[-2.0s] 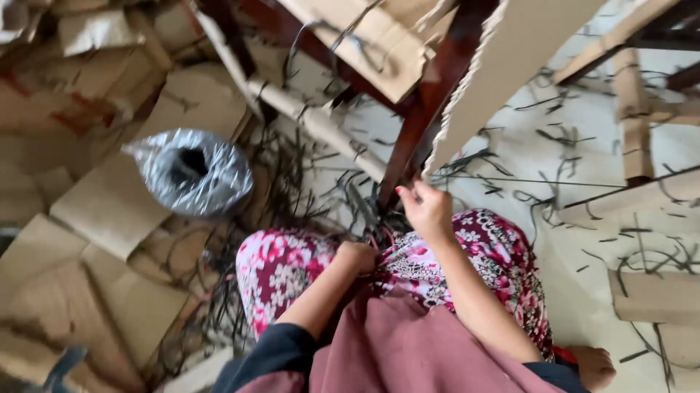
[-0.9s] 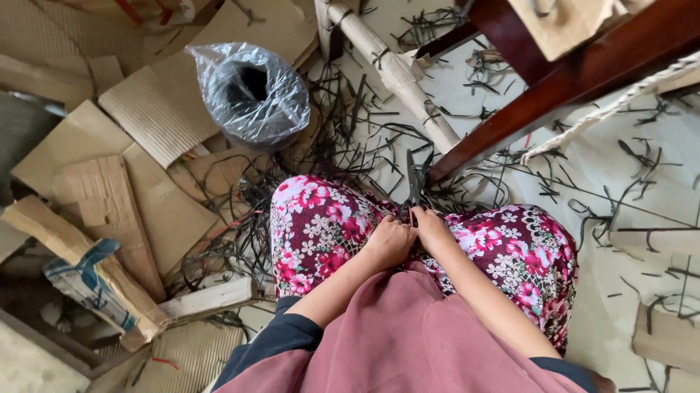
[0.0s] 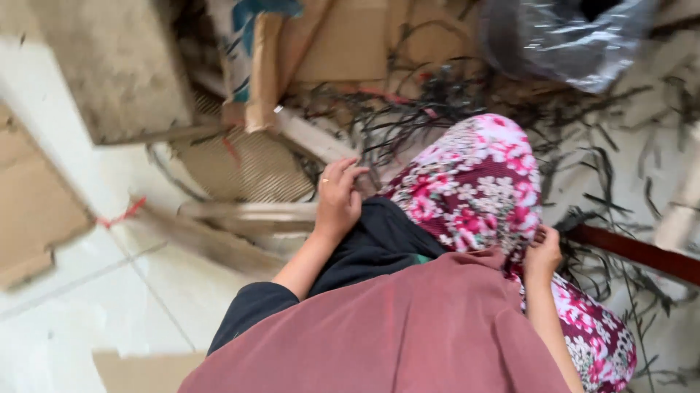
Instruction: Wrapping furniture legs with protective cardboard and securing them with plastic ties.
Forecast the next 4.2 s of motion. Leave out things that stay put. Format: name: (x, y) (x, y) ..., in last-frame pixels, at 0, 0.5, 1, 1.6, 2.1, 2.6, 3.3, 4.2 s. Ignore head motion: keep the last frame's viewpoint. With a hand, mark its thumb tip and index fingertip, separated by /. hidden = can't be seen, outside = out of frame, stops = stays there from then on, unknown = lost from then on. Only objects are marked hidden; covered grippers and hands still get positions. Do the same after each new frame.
folded brown corrugated cardboard strip: (249, 215) (251, 218) (253, 183) (424, 296) (430, 252) (527, 288) (676, 363) outside
pale corrugated cardboard strip: (315, 144) (315, 144) (315, 144) (315, 144) (313, 137) (337, 156) outside (679, 247)
left hand: (348, 189)/(366, 169) (308, 216)/(319, 208) (299, 172)/(321, 161) (448, 266)/(468, 244) (345, 161)/(356, 153) (412, 172)/(419, 177) outside outside
right hand: (531, 232)/(540, 226) (546, 229)/(537, 225) (543, 241)/(538, 237) (485, 310)/(493, 277) (487, 263)/(488, 262) (694, 385)/(681, 346) outside outside

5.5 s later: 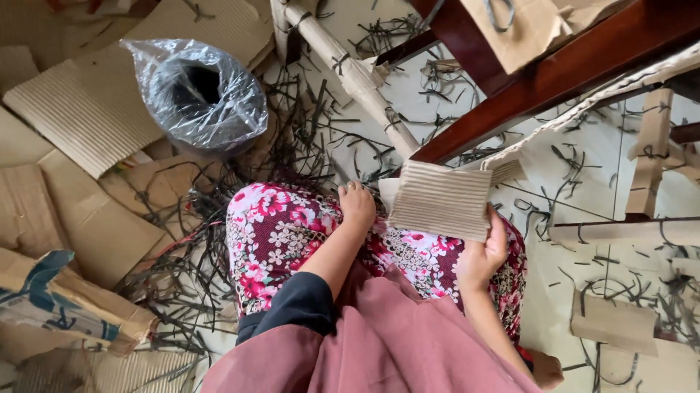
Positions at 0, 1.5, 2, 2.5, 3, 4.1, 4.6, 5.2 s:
pale corrugated cardboard strip: (440, 201) (436, 183) (432, 135) (452, 132) (469, 138) (445, 144) stops
black plastic tie string: hidden hidden hidden hidden hidden (376, 182) (340, 195) (333, 195)
left hand: (366, 198)/(364, 192) (444, 195)/(427, 139) (432, 155)/(384, 109) (476, 174)/(437, 96) (467, 168)/(450, 111) (364, 220)/(361, 210) (317, 191)/(322, 180) (308, 181)/(273, 147)
right hand: (477, 219)/(483, 201) (427, 196)/(432, 203) (410, 178)/(419, 190) (435, 176)/(436, 184) (450, 176)/(445, 182) (367, 195)/(360, 196) (360, 235)/(352, 229) (353, 219)/(355, 205)

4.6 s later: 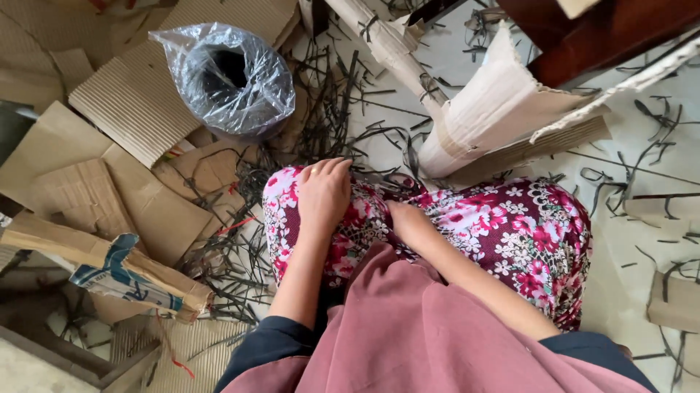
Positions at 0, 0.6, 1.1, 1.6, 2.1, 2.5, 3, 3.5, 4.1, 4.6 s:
pale corrugated cardboard strip: (487, 115) (487, 115) (487, 115) (487, 115) (487, 115) (487, 115) (487, 115) (500, 109) (472, 280) (437, 262)
black plastic tie string: (372, 177) (364, 176) (361, 171) (358, 172) (429, 163) (438, 166) (540, 188) (565, 179) (576, 152) (568, 145)
left hand: (346, 175)/(351, 163) (336, 165)/(298, 132) (318, 162)/(259, 143) (317, 164)/(269, 138) (417, 191)/(415, 203) (387, 181)/(378, 203) (382, 181)/(363, 137) (510, 162)/(483, 112) (437, 259)/(487, 243) (435, 165)/(463, 141)
right hand: (395, 216)/(388, 210) (388, 200)/(390, 185) (400, 178)/(402, 164) (386, 176)/(381, 176) (492, 169)/(497, 163) (547, 157)/(550, 149) (551, 191)/(542, 182) (555, 196)/(561, 180) (585, 176)/(577, 181) (574, 165)/(561, 167)

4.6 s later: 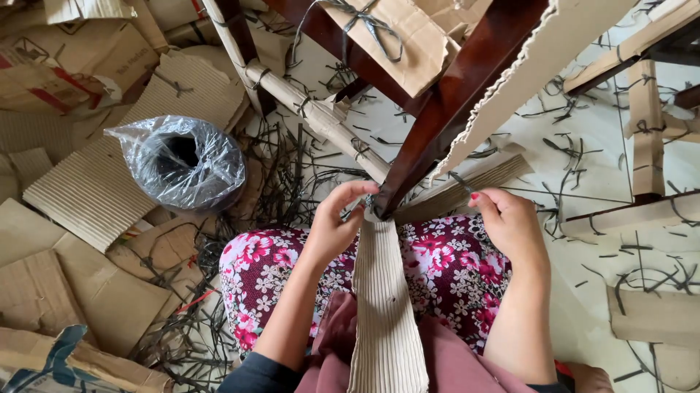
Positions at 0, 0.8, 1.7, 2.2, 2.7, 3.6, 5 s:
pale corrugated cardboard strip: (385, 306) (385, 306) (385, 306) (366, 248) (403, 165) stops
black plastic tie string: (459, 182) (399, 173) (369, 197) (369, 197) (368, 193) stops
left hand: (360, 212)/(378, 189) (373, 159)/(374, 118) (334, 200)/(328, 182) (333, 203)/(348, 184) (396, 199)/(380, 162) (354, 180)/(359, 177) (361, 179)/(367, 182)
right hand: (478, 198)/(471, 201) (446, 162)/(433, 186) (425, 230)/(426, 201) (386, 248)/(380, 243) (393, 202)/(402, 210) (432, 183)/(428, 186) (433, 183)/(428, 192)

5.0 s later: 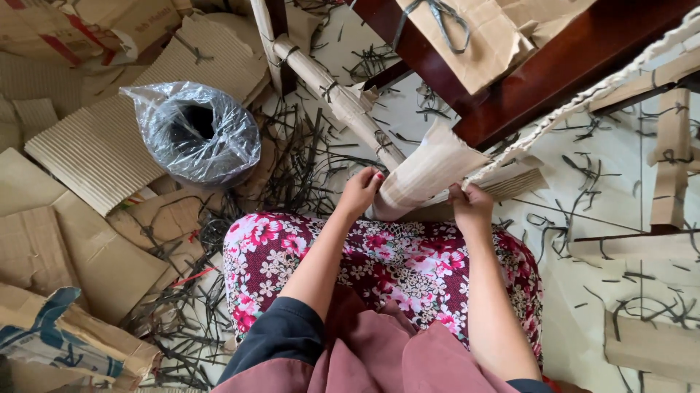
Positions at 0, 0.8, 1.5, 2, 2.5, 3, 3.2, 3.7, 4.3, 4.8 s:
black plastic tie string: (385, 186) (406, 171) (385, 181) (414, 174) (450, 193) (461, 191) (467, 191) (444, 189) (433, 186) (429, 189)
left hand: (379, 174)/(383, 177) (401, 177)/(407, 161) (365, 164)/(373, 158) (409, 197)/(408, 195) (441, 211)/(461, 201) (457, 193)/(465, 189) (458, 193)/(465, 193) (447, 182)/(458, 178) (427, 185)/(439, 189) (396, 186)/(398, 190)
right hand: (453, 187)/(446, 196) (463, 185)/(455, 192) (462, 190)/(461, 185) (470, 187)/(477, 187) (456, 194)/(449, 192) (471, 211)/(456, 215) (453, 219)/(442, 216) (455, 194)/(452, 194) (452, 192)/(446, 195) (453, 194)/(455, 191)

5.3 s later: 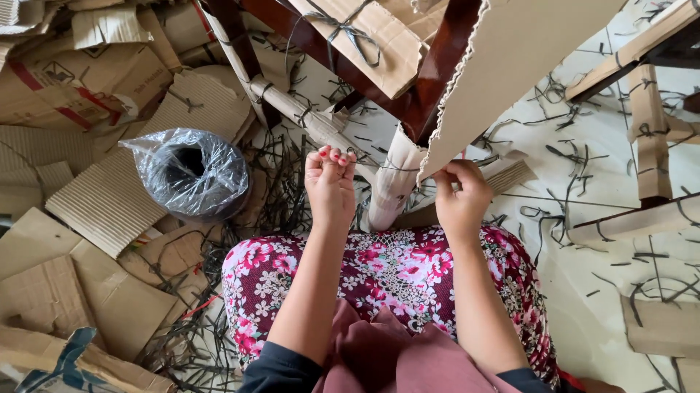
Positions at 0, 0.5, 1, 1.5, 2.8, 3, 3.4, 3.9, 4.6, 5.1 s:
black plastic tie string: (396, 168) (401, 168) (409, 172) (408, 180) (395, 175) stops
left hand: (321, 150)/(327, 151) (393, 179)/(382, 165) (398, 174)/(398, 176) (393, 181)/(402, 177) (390, 182)/(393, 182) (391, 173)/(392, 172) (387, 172)/(392, 171) (397, 185)/(387, 171) (394, 176)/(384, 179) (389, 172)/(395, 173)
right hand: (434, 165)/(438, 172) (430, 172)/(427, 171) (429, 177)/(427, 180) (383, 212)/(382, 202) (404, 180)/(399, 181) (405, 184)/(402, 184) (407, 176)/(409, 179) (402, 183)/(398, 181) (401, 176)/(402, 177) (399, 186)/(396, 188)

